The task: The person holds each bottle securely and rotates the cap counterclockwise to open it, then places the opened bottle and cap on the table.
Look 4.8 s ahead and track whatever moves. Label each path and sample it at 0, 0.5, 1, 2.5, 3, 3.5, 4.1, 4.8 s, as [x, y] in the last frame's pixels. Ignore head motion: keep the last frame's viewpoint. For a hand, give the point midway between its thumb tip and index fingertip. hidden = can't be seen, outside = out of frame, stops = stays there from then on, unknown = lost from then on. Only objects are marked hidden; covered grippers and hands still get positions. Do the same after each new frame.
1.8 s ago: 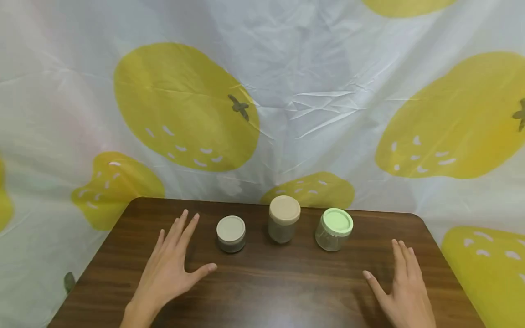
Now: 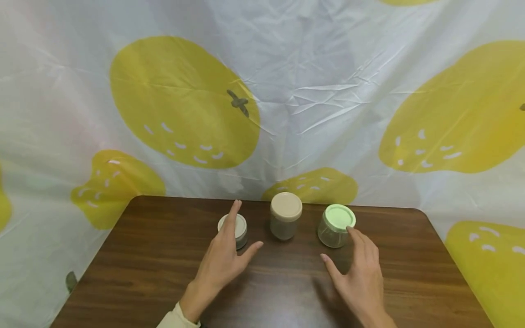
left hand: [254, 219] [270, 220] [275, 217] [283, 211] [286, 211] [286, 212] [286, 212] [286, 217]
right hand: [335, 237] [323, 228] [317, 222] [294, 207] [290, 205] [290, 205] [292, 204] [291, 210]

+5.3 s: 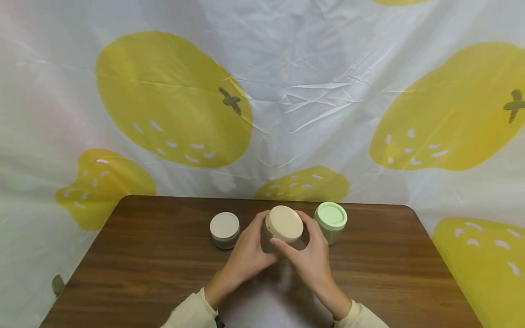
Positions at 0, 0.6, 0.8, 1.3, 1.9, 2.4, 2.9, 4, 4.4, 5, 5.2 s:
tall clear jar: [276, 239] [276, 264] [275, 275] [276, 292] [274, 290] [271, 285] [274, 286] [274, 284] stops
beige screw lid: [285, 223] [288, 252] [288, 264] [291, 282] [290, 280] stops
left hand: [280, 228] [281, 254] [281, 266] [283, 283] [280, 280] [277, 276] [279, 277] [276, 274] stops
right hand: [285, 223] [288, 250] [288, 262] [290, 278] [288, 274] [290, 268] [291, 268] [288, 274] [288, 275] [290, 267] [290, 268]

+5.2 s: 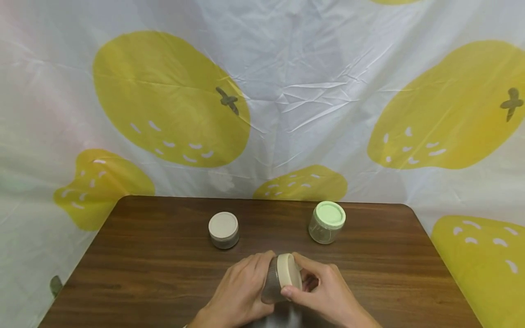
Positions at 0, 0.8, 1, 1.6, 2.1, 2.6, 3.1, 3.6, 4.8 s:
left hand: [273, 270] [273, 273] [275, 275] [276, 279] [276, 281] [274, 273] stops
right hand: [288, 268] [288, 270] [287, 274] [288, 277] [288, 278] [293, 269] stops

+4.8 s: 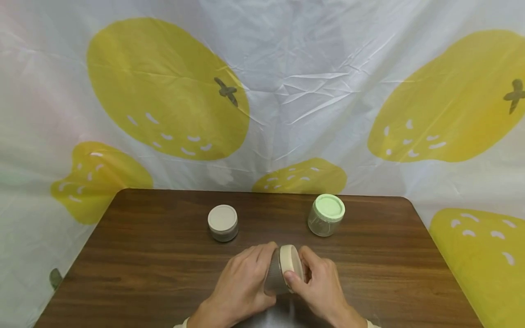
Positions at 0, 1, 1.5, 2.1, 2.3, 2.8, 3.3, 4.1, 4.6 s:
right hand: [293, 264] [295, 266] [295, 266] [305, 255] [302, 255] [295, 257] [293, 257] [293, 257] [288, 260]

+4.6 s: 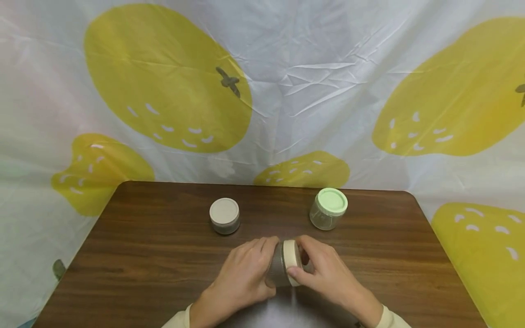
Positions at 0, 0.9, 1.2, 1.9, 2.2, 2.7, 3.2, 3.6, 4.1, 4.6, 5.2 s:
right hand: [290, 254] [297, 244] [299, 253] [295, 253] [292, 251] [293, 245] [293, 242] [295, 240] [300, 252] [300, 254] [292, 250]

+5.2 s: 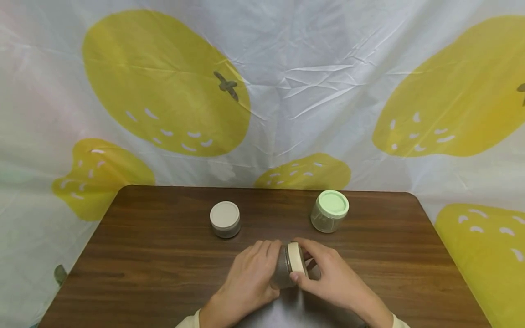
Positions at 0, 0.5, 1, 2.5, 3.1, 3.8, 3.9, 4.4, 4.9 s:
tall clear jar: [281, 267] [280, 265] [283, 266] [281, 264] [279, 261] [278, 261] [277, 261] [277, 260] [274, 256]
left hand: [278, 261] [277, 258] [279, 259] [278, 254] [275, 254] [273, 255] [274, 255] [273, 254] [274, 250]
right hand: [293, 253] [295, 247] [303, 247] [296, 256] [295, 253] [294, 254] [294, 253] [295, 252] [297, 247]

